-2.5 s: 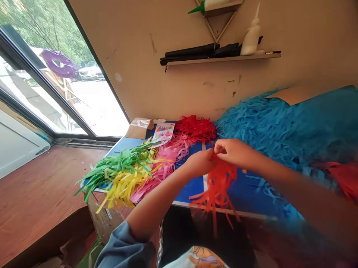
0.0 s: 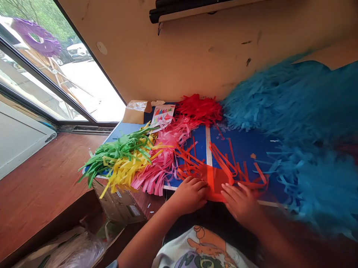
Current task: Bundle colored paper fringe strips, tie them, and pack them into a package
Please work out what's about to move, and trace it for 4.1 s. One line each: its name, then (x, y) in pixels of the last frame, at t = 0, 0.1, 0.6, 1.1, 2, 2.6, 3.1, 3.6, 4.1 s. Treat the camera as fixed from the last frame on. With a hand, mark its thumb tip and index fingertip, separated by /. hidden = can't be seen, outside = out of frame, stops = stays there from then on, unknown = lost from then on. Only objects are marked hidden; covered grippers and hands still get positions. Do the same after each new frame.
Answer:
orange paper fringe sheet: (214, 182) (215, 183) (221, 184) (223, 183) (219, 178) (216, 176) (221, 176) (216, 177) (216, 180)
left hand: (208, 201)/(210, 190) (211, 206)/(211, 192) (213, 194)/(210, 194) (216, 190)/(213, 190) (204, 173)/(203, 174) (200, 167)/(201, 166) (230, 205)/(220, 176) (213, 204)/(210, 174) (198, 195)/(196, 178)
right hand: (224, 199)/(219, 193) (227, 198)/(221, 194) (241, 180)/(248, 169) (233, 196)/(226, 193) (232, 170)/(232, 170) (234, 167)/(231, 164) (233, 166)/(230, 164) (206, 197)/(208, 175) (228, 189)/(236, 183)

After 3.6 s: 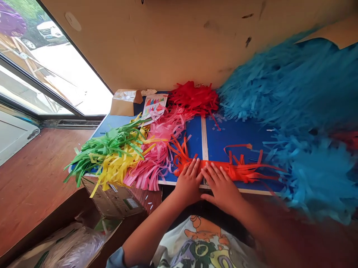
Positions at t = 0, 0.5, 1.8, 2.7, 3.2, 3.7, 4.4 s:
orange paper fringe sheet: (213, 170) (212, 173) (209, 173) (217, 172) (218, 173) (221, 170) (220, 175)
left hand: (209, 196)/(206, 167) (194, 189)/(191, 171) (168, 173)/(165, 169) (221, 203)/(222, 173) (212, 188)/(205, 169) (215, 183)/(214, 177) (210, 181)/(207, 180)
right hand: (202, 190)/(204, 169) (224, 181)/(232, 175) (242, 172)/(250, 180) (212, 194)/(215, 172) (228, 184)/(230, 173) (230, 179)/(225, 181) (233, 180)/(231, 182)

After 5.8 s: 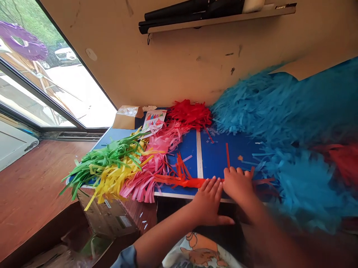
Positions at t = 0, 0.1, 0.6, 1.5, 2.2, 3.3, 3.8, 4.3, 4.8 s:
orange paper fringe sheet: (210, 182) (211, 183) (211, 182) (213, 182) (215, 181) (215, 181) stops
left hand: (230, 216)/(222, 182) (230, 223)/(220, 184) (208, 210)/(206, 179) (208, 192)/(207, 184) (200, 184)/(199, 184) (203, 176)/(200, 175) (230, 206)/(223, 180) (214, 200)/(207, 176) (215, 193)/(207, 179)
right hand: (228, 178)/(227, 176) (228, 177)/(227, 176) (201, 198)/(203, 178) (225, 186)/(222, 189) (231, 183)/(231, 188) (234, 179)/(230, 178) (234, 178)/(228, 175) (221, 179)/(219, 172) (230, 184)/(228, 179)

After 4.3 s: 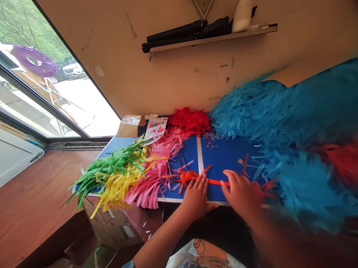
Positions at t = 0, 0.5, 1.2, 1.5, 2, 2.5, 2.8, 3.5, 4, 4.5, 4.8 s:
orange paper fringe sheet: (216, 182) (219, 182) (223, 179) (223, 179) (217, 179) (219, 179) (219, 177) (219, 176) (218, 177) (228, 178) (226, 177)
left hand: (217, 203)/(209, 179) (217, 196)/(209, 182) (215, 182)/(215, 182) (210, 179)/(209, 179) (206, 179)/(206, 178) (207, 179)/(206, 177) (206, 176)/(201, 173) (207, 175)/(198, 171) (206, 176)/(198, 170) (224, 181)/(224, 181) (221, 177)/(219, 177)
right hand: (223, 182)/(221, 175) (232, 186)/(230, 181) (229, 179)/(228, 179) (237, 177)/(236, 179) (227, 177)/(227, 178) (234, 176)/(234, 180) (231, 176)/(239, 178) (204, 191)/(207, 177) (227, 185)/(231, 175) (234, 178)/(232, 180) (234, 178)/(232, 182)

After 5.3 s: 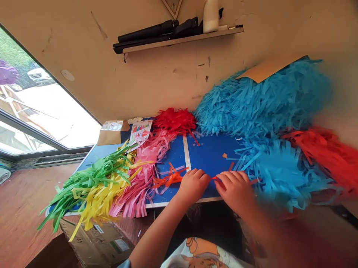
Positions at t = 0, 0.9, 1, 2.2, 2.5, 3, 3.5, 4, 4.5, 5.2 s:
orange paper fringe sheet: (213, 179) (209, 195) (209, 197) (207, 207) (204, 230) (198, 224) (203, 215) (203, 207) (204, 208) (202, 213)
left hand: (209, 180)/(208, 180) (204, 196)/(205, 193) (203, 198)/(205, 194) (202, 208)/(207, 205) (202, 210)/(205, 210) (204, 214)/(206, 211) (205, 215)/(207, 203) (204, 209)/(205, 202) (207, 207)/(211, 203) (201, 202)/(205, 201)
right hand: (218, 179)/(217, 179) (216, 197)/(214, 199) (217, 197)/(215, 200) (214, 210)/(212, 211) (204, 221)/(202, 229) (206, 216)/(205, 219) (208, 210)/(208, 218) (211, 202)/(210, 210) (211, 197)/(212, 203) (204, 200)/(206, 203)

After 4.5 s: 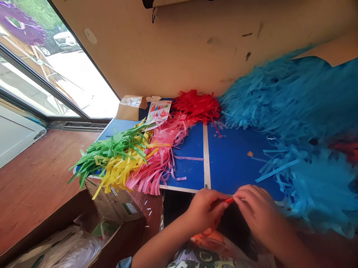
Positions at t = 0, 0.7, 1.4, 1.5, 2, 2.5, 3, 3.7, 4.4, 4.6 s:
orange paper fringe sheet: (225, 204) (221, 208) (216, 218) (215, 220) (213, 212) (198, 211) (206, 214) (214, 206) (219, 203) (224, 200)
small purple tie: hidden hidden hidden hidden hidden (221, 175) (211, 196) hidden hidden hidden
left hand: (229, 204)/(232, 200) (222, 197)/(226, 197) (223, 202)/(225, 201) (224, 202)/(227, 201) (218, 189)/(219, 193) (205, 186)/(204, 190) (210, 192)/(213, 194) (216, 203)/(220, 205) (221, 204)/(224, 200) (222, 202)/(223, 205)
right hand: (236, 196)/(234, 201) (227, 196)/(227, 199) (226, 196)/(227, 200) (226, 195)/(227, 200) (226, 143)/(224, 139) (220, 165)/(219, 163) (213, 191)/(213, 193) (220, 200)/(219, 202) (225, 198)/(224, 203) (233, 196)/(232, 202)

